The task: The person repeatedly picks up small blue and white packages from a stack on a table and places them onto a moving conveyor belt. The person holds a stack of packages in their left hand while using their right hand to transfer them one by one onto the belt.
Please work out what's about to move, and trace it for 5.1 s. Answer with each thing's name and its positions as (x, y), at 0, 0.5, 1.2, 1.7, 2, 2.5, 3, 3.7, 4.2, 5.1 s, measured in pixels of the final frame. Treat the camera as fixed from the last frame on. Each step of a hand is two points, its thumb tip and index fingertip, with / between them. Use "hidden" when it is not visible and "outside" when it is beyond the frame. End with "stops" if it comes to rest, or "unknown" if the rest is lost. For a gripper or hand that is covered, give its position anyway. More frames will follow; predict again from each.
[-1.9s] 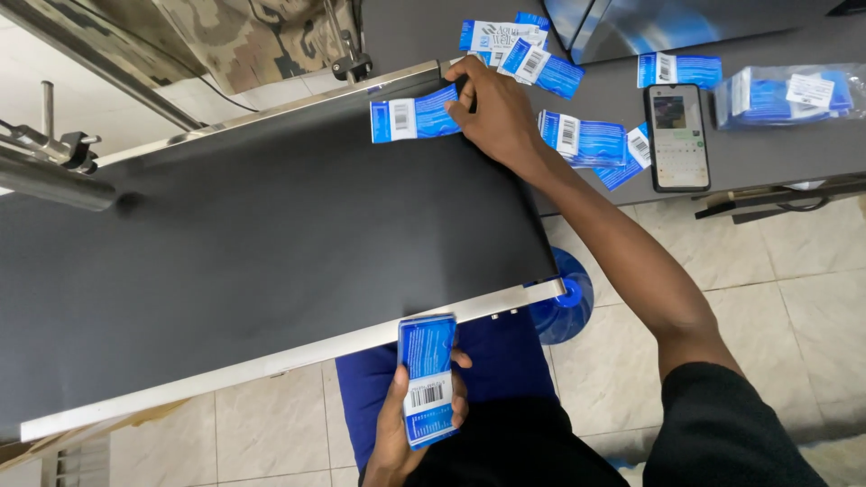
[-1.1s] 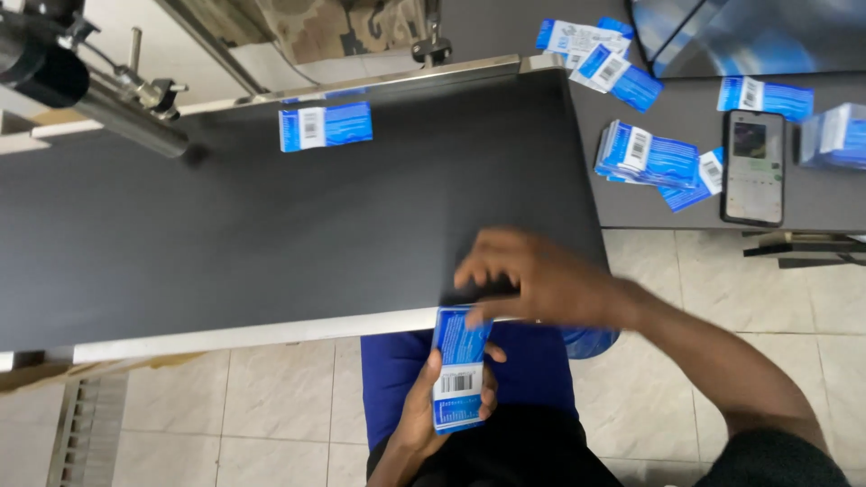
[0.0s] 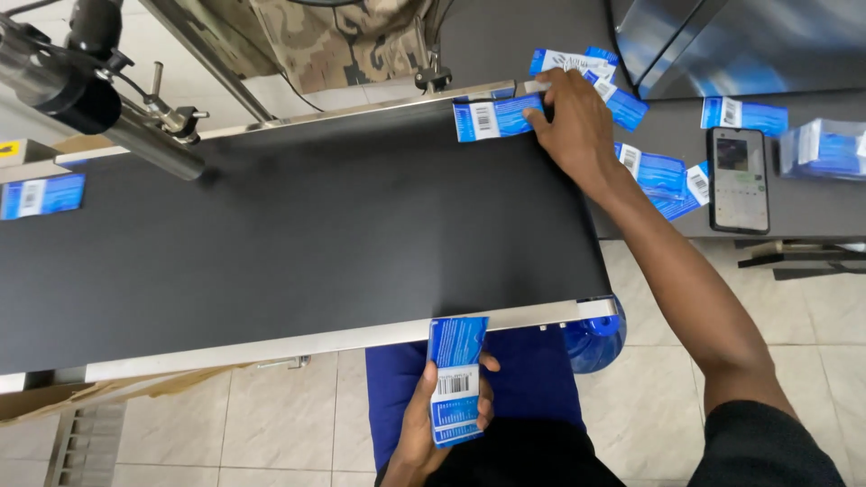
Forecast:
blue and white barcode package: (498, 118) (368, 139) (368, 139) (368, 139) hidden hidden hidden hidden hidden hidden
blue and white barcode package: hidden (474, 368) (489, 244) (487, 115) (445, 128) (445, 128) (445, 128) (445, 128) hidden hidden
blue and white barcode package: hidden hidden hidden hidden hidden (462, 361) (464, 279) (38, 190) stops
blue and white barcode package: hidden hidden hidden hidden hidden hidden hidden hidden (473, 316) (404, 129)
left hand: (430, 363)/(485, 354) (447, 358)/(503, 360) (446, 359)/(496, 352) (434, 358)/(487, 349) (435, 356)/(490, 350) (440, 361)/(494, 351) (436, 363)/(488, 358) (431, 356)/(483, 344) (442, 360)/(489, 345) (433, 354)/(488, 349)
right hand: (529, 111)/(538, 83) (477, 329)/(471, 314) (507, 219)/(513, 205) (515, 110)/(526, 82) (507, 132)/(515, 111) (471, 326)/(469, 317) (500, 236)/(499, 224) (489, 194)/(489, 184) (487, 277)/(490, 268) (474, 258)/(469, 233)

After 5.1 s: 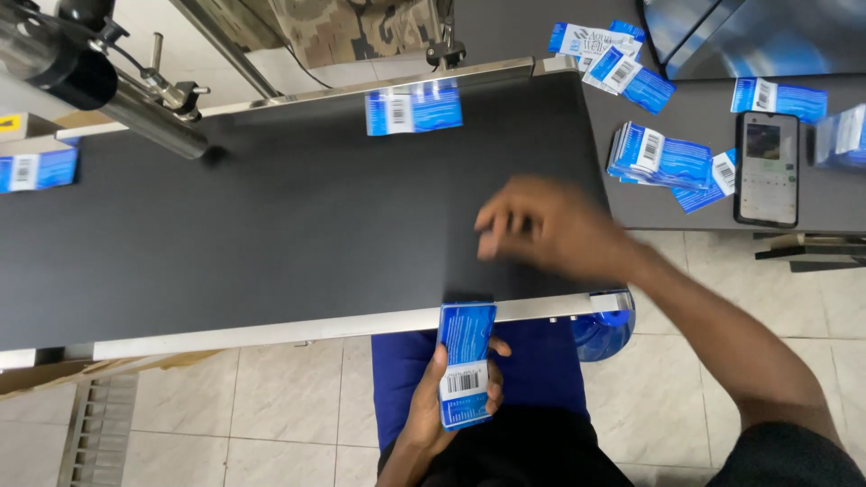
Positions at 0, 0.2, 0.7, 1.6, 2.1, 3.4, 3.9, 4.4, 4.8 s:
blue and white barcode package: hidden (473, 367) (480, 266) (393, 114) (393, 114) hidden hidden hidden hidden
blue and white barcode package: hidden hidden hidden hidden hidden (475, 363) (517, 105) (406, 117) (406, 117)
right hand: (485, 248)/(481, 222) (475, 325)/(471, 313) (502, 222)/(507, 218) (479, 253)/(479, 233) (779, 170)/(766, 144) (492, 312)/(488, 312) (555, 91)/(562, 85) (494, 209)/(494, 201) (467, 316)/(470, 313)

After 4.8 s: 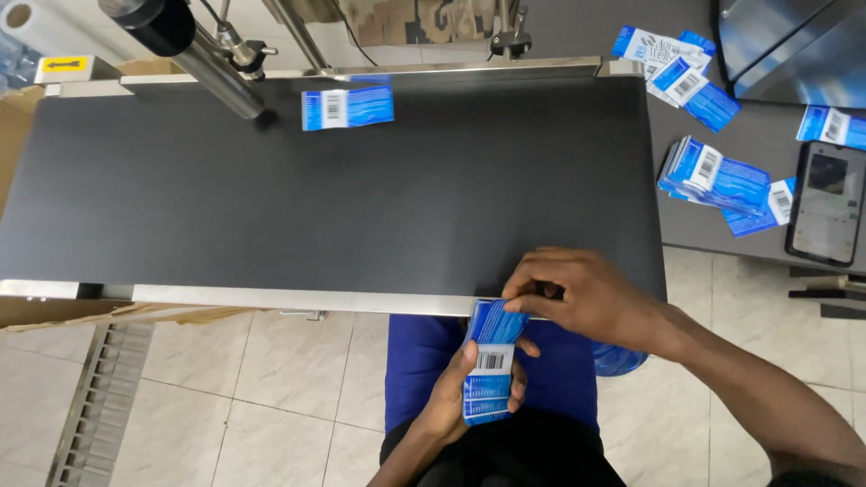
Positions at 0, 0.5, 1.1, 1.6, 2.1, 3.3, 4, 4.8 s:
blue and white barcode package: (494, 353) (555, 163) (504, 95) (504, 95) (504, 95) hidden hidden hidden
blue and white barcode package: hidden hidden hidden (501, 348) (569, 117) (295, 103) (295, 103) hidden
blue and white barcode package: hidden hidden hidden hidden hidden (511, 306) (534, 94) (534, 94)
left hand: (476, 342)/(524, 335) (469, 340)/(515, 327) (468, 334)/(518, 331) (477, 339)/(536, 350) (472, 341)/(525, 342) (473, 340)/(516, 320) (460, 331)/(509, 324) (473, 341)/(521, 337)
right hand: (506, 308)/(508, 305) (593, 135)/(599, 127) (596, 107)/(602, 96) (515, 304)/(519, 300) (607, 102)/(617, 92) (531, 264)/(532, 261) (610, 88)/(619, 75) (558, 232)/(561, 218)

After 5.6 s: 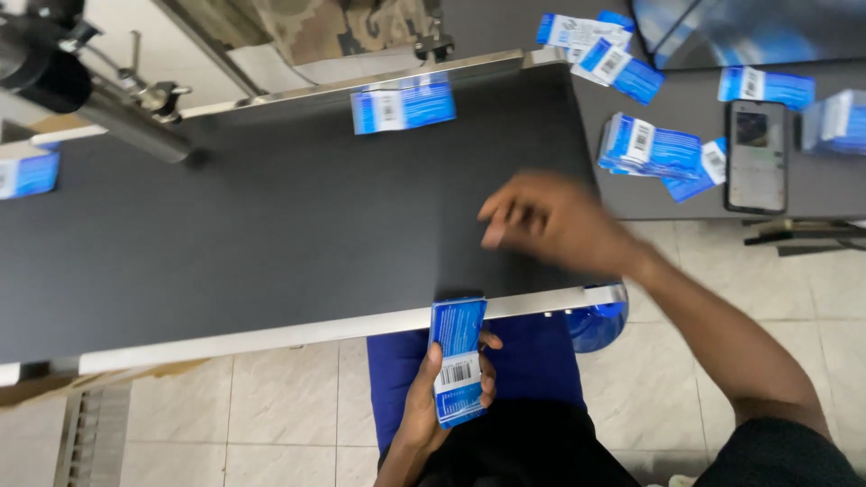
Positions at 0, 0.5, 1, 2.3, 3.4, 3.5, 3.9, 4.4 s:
blue and white barcode package: hidden (475, 337) (507, 108) (172, 153) hidden hidden hidden hidden
blue and white barcode package: hidden hidden hidden (414, 377) (324, 142) stops
blue and white barcode package: hidden hidden hidden hidden hidden hidden (391, 380) (448, 279)
right hand: (494, 237)/(486, 215) (488, 297)/(491, 292) (540, 94)/(551, 72) (472, 317)/(477, 314) (487, 216)/(485, 198) (470, 292)/(463, 261) (470, 304)/(475, 296) (516, 227)/(511, 215)

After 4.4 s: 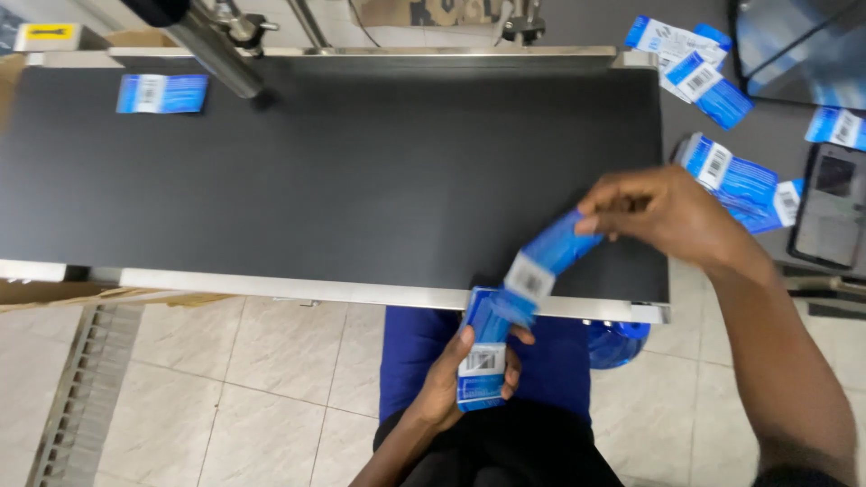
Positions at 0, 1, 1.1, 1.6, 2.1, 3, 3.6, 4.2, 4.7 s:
stack of blue and white packages: (484, 350) (510, 357) (508, 360) (495, 359) (487, 345) (510, 363) (509, 354) stops
blue and white barcode package: (544, 264) (540, 79) (540, 79) (540, 79) (540, 79) hidden hidden hidden hidden
blue and white barcode package: hidden (520, 351) (518, 351) (558, 174) (530, 84) (530, 84) (530, 84) hidden hidden
blue and white barcode package: hidden hidden hidden hidden hidden (579, 140) (475, 91) stops
blue and white barcode package: hidden hidden hidden hidden hidden hidden hidden (507, 349) (586, 125)
left hand: (472, 330)/(525, 340) (495, 333)/(547, 349) (494, 335)/(547, 351) (479, 338)/(527, 337) (470, 324)/(523, 325) (494, 341)/(542, 341) (492, 333)/(545, 340) stops
right hand: (581, 229)/(577, 216) (536, 317)/(530, 301) (539, 308)/(536, 308) (600, 156)/(608, 145) (598, 156)/(601, 148) (617, 125)/(628, 109) (546, 267)/(543, 240) (524, 302)/(525, 303) (631, 113)/(639, 111)

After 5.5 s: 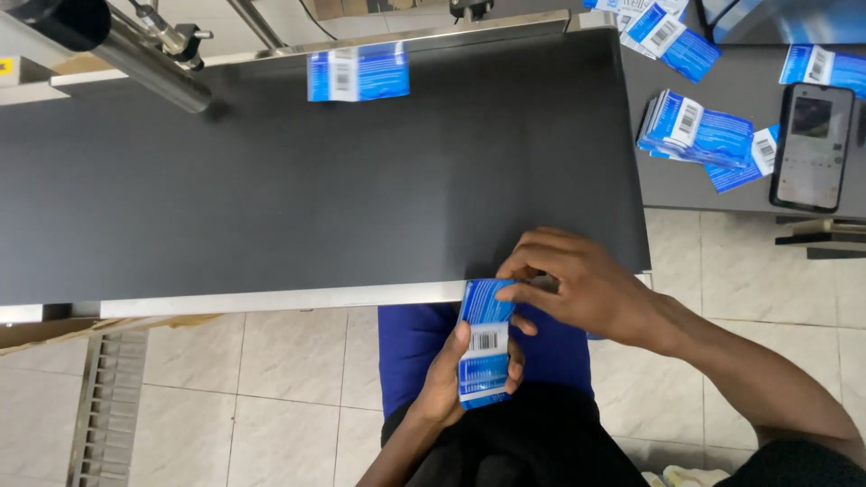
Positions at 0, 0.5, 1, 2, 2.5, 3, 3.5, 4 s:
blue and white barcode package: (486, 335) (536, 135) (502, 61) (502, 61) (502, 61) hidden hidden hidden
blue and white barcode package: hidden hidden hidden (549, 83) (416, 72) stops
blue and white barcode package: hidden hidden hidden hidden hidden (492, 305) (533, 63) (363, 78)
left hand: (466, 323)/(524, 327) (464, 327)/(515, 320) (455, 320)/(511, 317) (463, 324)/(508, 310) (467, 316)/(518, 315) (472, 330)/(516, 317) (460, 323)/(507, 312) (472, 323)/(518, 314)
right hand: (500, 294)/(502, 285) (571, 120)/(579, 100) (582, 90)/(588, 81) (583, 66)/(598, 50) (530, 215)/(526, 193) (516, 263)/(520, 255) (592, 42)/(611, 22) (497, 293)/(495, 272)

